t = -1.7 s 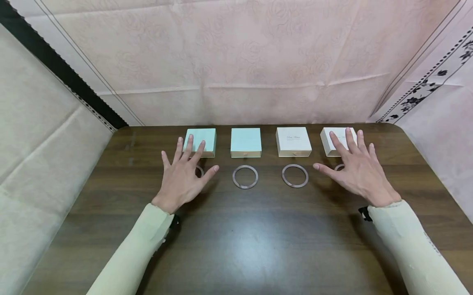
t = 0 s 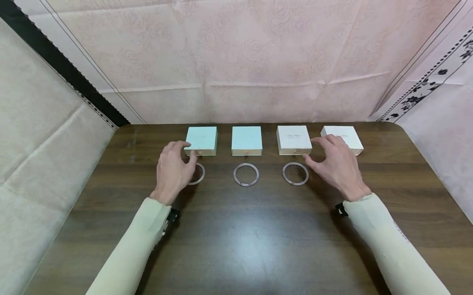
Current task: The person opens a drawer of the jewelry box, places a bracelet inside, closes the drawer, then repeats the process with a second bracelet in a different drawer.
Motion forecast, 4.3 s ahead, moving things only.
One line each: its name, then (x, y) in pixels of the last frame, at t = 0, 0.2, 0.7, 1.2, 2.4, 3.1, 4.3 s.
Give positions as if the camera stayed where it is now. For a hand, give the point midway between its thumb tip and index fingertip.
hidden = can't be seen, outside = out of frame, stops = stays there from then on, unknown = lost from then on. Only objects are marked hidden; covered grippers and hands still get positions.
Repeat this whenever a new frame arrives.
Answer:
left hand: (190, 149) (189, 147) (189, 144) (188, 142) (184, 138) stops
right hand: (308, 149) (306, 149) (297, 148) (288, 148) (266, 148) (257, 146) (241, 143)

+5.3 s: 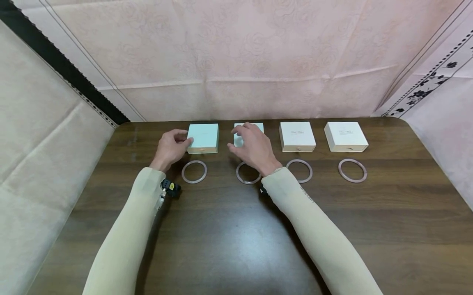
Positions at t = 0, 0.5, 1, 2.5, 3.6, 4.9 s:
right hand: (229, 140) (221, 142) (214, 142) (207, 146) (202, 152) (202, 154)

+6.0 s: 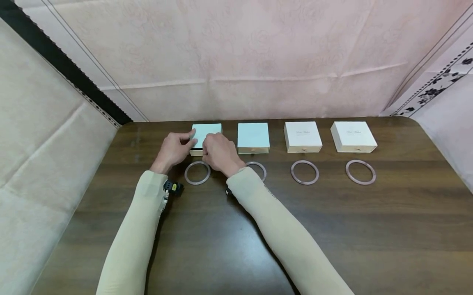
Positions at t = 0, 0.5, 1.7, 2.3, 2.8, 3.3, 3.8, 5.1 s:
right hand: (206, 159) (204, 160) (204, 163) (203, 164) (204, 165) (203, 166) (203, 167) (203, 170)

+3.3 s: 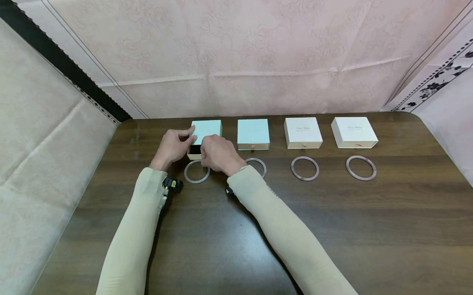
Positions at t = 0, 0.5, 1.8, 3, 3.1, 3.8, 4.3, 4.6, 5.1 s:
right hand: (203, 163) (203, 164) (202, 167) (202, 169) (202, 169) stops

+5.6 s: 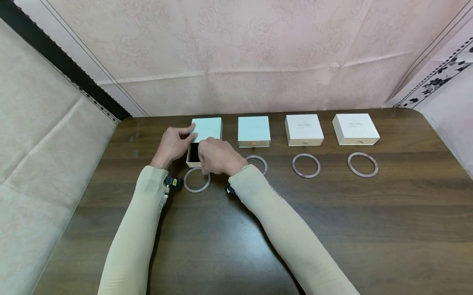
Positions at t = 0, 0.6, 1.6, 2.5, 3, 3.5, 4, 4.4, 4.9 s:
right hand: (203, 172) (203, 173) (204, 178) (204, 192) stops

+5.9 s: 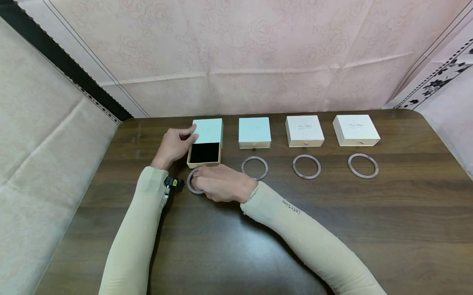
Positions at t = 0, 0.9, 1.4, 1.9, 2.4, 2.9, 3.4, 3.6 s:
pale lilac bangle bracelet: (200, 180) (200, 178) (199, 175) (199, 171) (200, 166) (200, 164) (203, 159) (204, 158)
right hand: (205, 190) (205, 188) (204, 186) (203, 183) (206, 178) (202, 174) (204, 168) (205, 168)

